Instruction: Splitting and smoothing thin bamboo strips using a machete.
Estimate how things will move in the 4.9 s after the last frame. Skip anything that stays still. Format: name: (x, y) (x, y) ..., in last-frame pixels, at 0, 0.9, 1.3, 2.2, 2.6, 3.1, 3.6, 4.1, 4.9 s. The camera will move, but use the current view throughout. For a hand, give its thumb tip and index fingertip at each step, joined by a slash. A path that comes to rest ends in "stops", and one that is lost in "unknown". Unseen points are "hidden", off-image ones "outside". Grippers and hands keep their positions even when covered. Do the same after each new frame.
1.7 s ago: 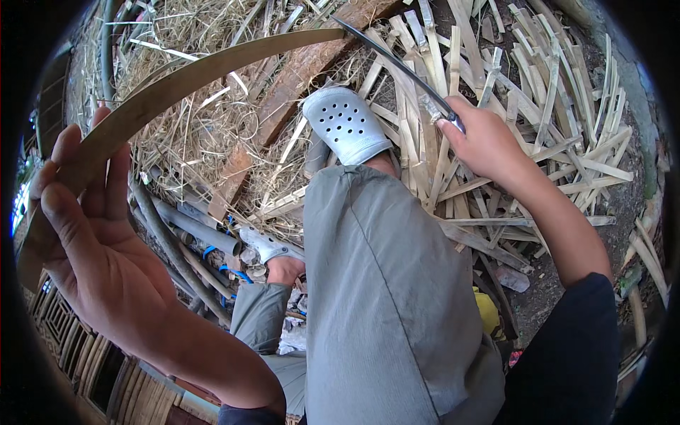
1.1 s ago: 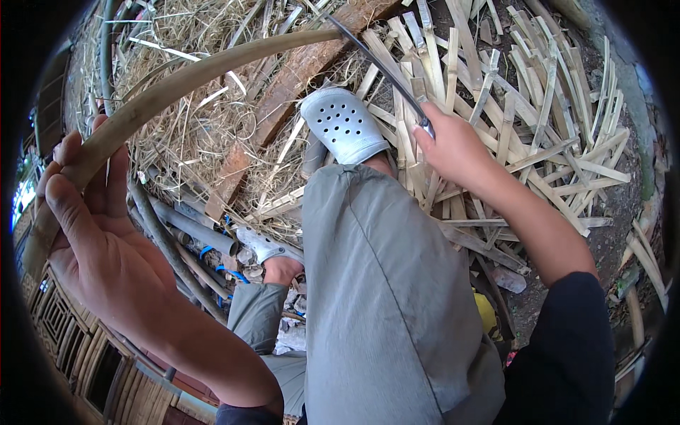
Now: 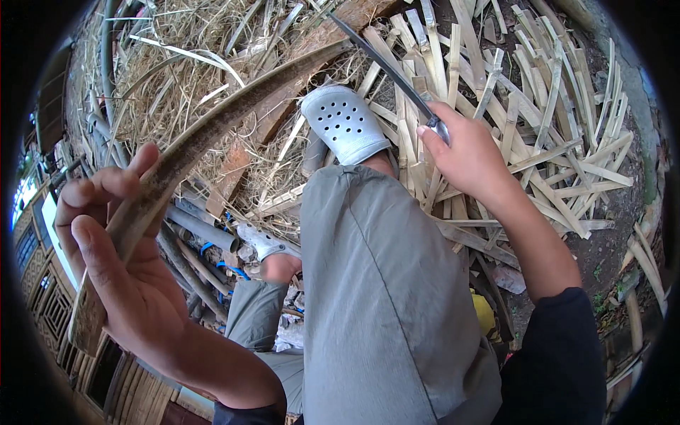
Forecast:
machete with metal handle: (393, 74) (353, 87) (362, 81) (247, 56) (307, 193) (321, 175) (308, 149) (311, 150) (298, 124)
wide flat bamboo strip: (197, 138) (199, 141) (233, 162) (181, 241) (155, 241) (148, 230) (134, 241) (128, 234) (134, 241)
left hand: (81, 232)/(93, 169) (99, 225)/(116, 187) (156, 235)/(173, 220) (143, 245)/(152, 234) (137, 243)/(146, 232) (133, 233)/(138, 218) (127, 243)/(124, 230) (123, 237)/(123, 222) (122, 246)/(124, 229)
right hand: (426, 128)/(432, 105) (392, 144)/(396, 114) (395, 137)/(403, 113) (404, 253)/(442, 89) (342, 230)/(352, 229) (334, 192)/(343, 184) (333, 190)/(349, 187) (337, 195)/(351, 187) (340, 185)/(350, 171)

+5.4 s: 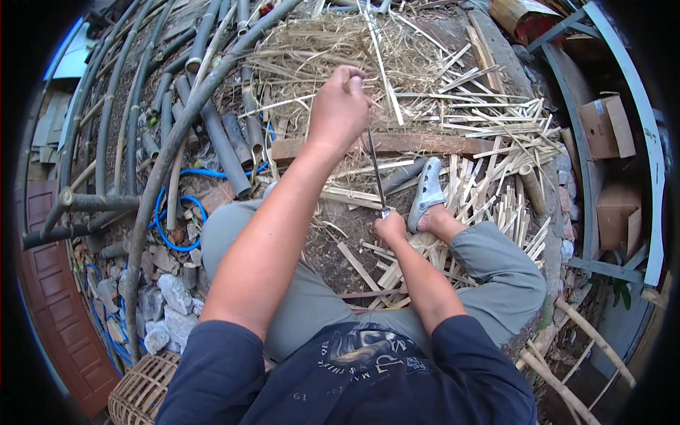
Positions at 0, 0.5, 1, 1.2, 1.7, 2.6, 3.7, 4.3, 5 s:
machete with metal handle: (377, 175) (376, 170) (383, 193) (400, 189) (424, 159) (399, 163) (381, 160) (414, 145) (379, 127)
wide flat bamboo strip: (357, 90) (356, 126) (352, 103) (362, 79) (417, 119) (394, 120) (379, 147) (387, 130) (360, 160)
left hand: (356, 75)/(358, 73) (359, 95)/(368, 94) (346, 68)/(358, 67) (290, 47)/(300, 42) (313, 99)/(332, 105) (281, 125)/(295, 139) (333, 150)/(319, 98) (375, 189)/(372, 196) (327, 82)/(335, 90)
right hand: (377, 220)/(384, 218) (379, 210)/(386, 206) (378, 223)/(381, 224) (391, 210)/(400, 215) (413, 220)/(416, 218) (396, 223)/(400, 219) (416, 210)/(424, 201) (398, 186)/(403, 190) (378, 214)/(386, 197)

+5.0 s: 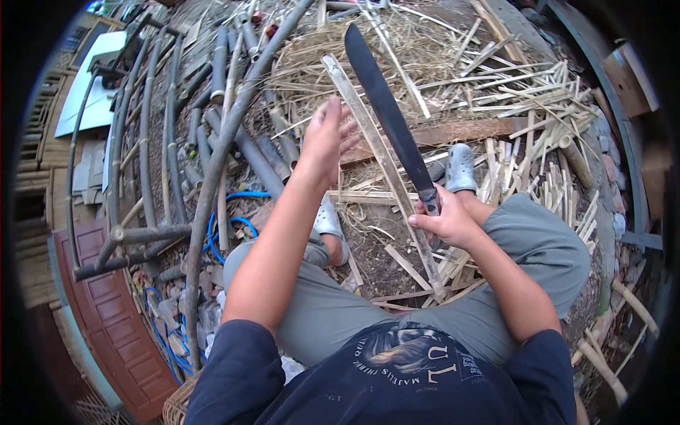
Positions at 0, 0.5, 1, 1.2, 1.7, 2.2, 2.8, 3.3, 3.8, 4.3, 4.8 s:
machete with metal handle: (396, 127) (379, 140) (431, 125) (426, 127) (403, 124) (373, 152) (388, 178) (393, 184) (444, 184) (460, 161) (556, 133)
wide flat bamboo strip: (385, 165) (351, 151) (331, 117) (328, 119) (332, 117) (337, 118) (341, 120) (338, 121) (407, 136) (430, 139) (525, 113)
left hand: (333, 96)/(346, 100) (305, 91)/(309, 78) (297, 84)/(298, 71) (299, 87)/(302, 78) (311, 86)/(315, 85) (319, 88)/(322, 89) (316, 91)/(317, 90) (324, 90)/(325, 84) (427, 175)/(445, 178) (431, 229)/(453, 232) (444, 208)/(462, 202)
right hand: (410, 216)/(418, 197) (407, 213)/(415, 199) (429, 180)/(440, 192) (427, 179)/(437, 189) (414, 191)/(425, 179) (395, 212)/(406, 199) (390, 210)/(401, 203) (395, 210)/(403, 210) (460, 186)/(438, 199) (450, 188)/(441, 190) (540, 134)/(537, 137)

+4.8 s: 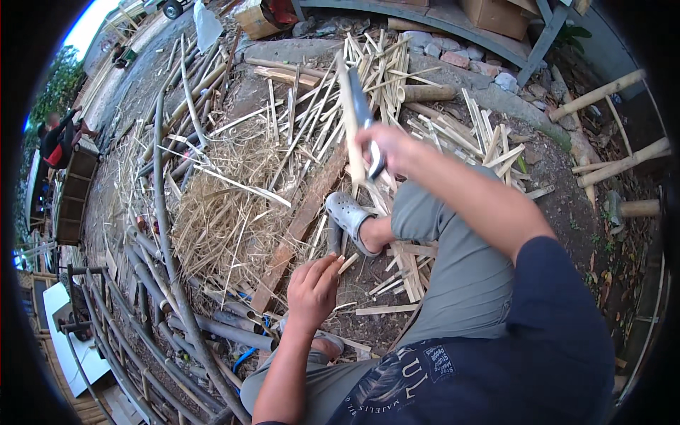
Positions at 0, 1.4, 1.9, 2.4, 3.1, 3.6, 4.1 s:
machete with metal handle: (363, 117) (323, 265) (343, 245) (377, 198) (368, 162) (359, 161) (359, 162)
wide flat bamboo strip: (350, 117) (371, 98) stops
narrow bamboo strip: hidden (304, 126) (304, 126) (304, 126) (304, 126) (309, 117) (291, 141)
left hand: (335, 272)/(340, 258) (337, 300)/(336, 293) (319, 301)/(316, 293) (286, 205)/(286, 204) (276, 192)/(270, 185) (277, 190)/(272, 187) (261, 187)/(263, 190)
right hand: (354, 135)/(355, 139) (307, 292)/(316, 306) (333, 285)/(336, 290) (377, 234)/(380, 233) (377, 182)/(376, 187) (369, 184)/(368, 189) (375, 189)/(372, 194)

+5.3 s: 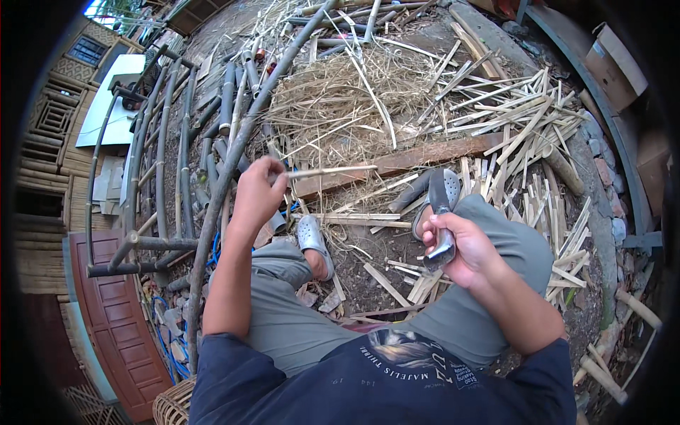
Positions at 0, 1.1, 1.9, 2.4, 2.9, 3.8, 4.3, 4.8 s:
machete with metal handle: (440, 207) (373, 150) (378, 165) (402, 149) (373, 190) (383, 195) (385, 176) (395, 169)
narrow bamboo strip: (324, 171) (335, 147) (335, 143) (335, 141) stops
left hand: (285, 174)/(279, 167) (307, 129)/(311, 124) (309, 120)/(309, 115) (311, 118)/(310, 112) stops
right hand: (434, 216)/(432, 217) (376, 210)/(388, 203) (380, 221)/(390, 214) (385, 214)/(398, 207) (380, 228)/(394, 222) (391, 228)/(402, 225) (392, 222)/(404, 217) (398, 219)/(409, 214)

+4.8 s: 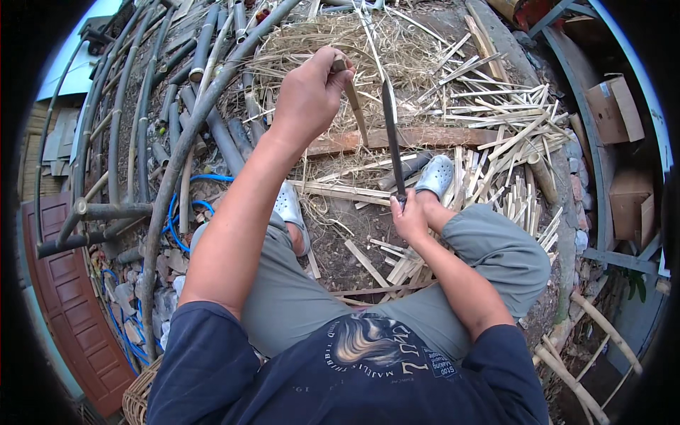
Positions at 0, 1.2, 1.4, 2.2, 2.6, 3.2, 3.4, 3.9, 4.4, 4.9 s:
machete with metal handle: (394, 147) (417, 122) (381, 163) (383, 170) (383, 171) (390, 133) (386, 181) (391, 165) (395, 142) (389, 187)
right hand: (391, 199)/(401, 196) (391, 187)/(403, 179) (380, 202)/(388, 198) (384, 208)/(395, 203) (385, 206)/(395, 203) (387, 200)/(398, 194) (386, 206)/(396, 203) (391, 197)/(401, 195) stops

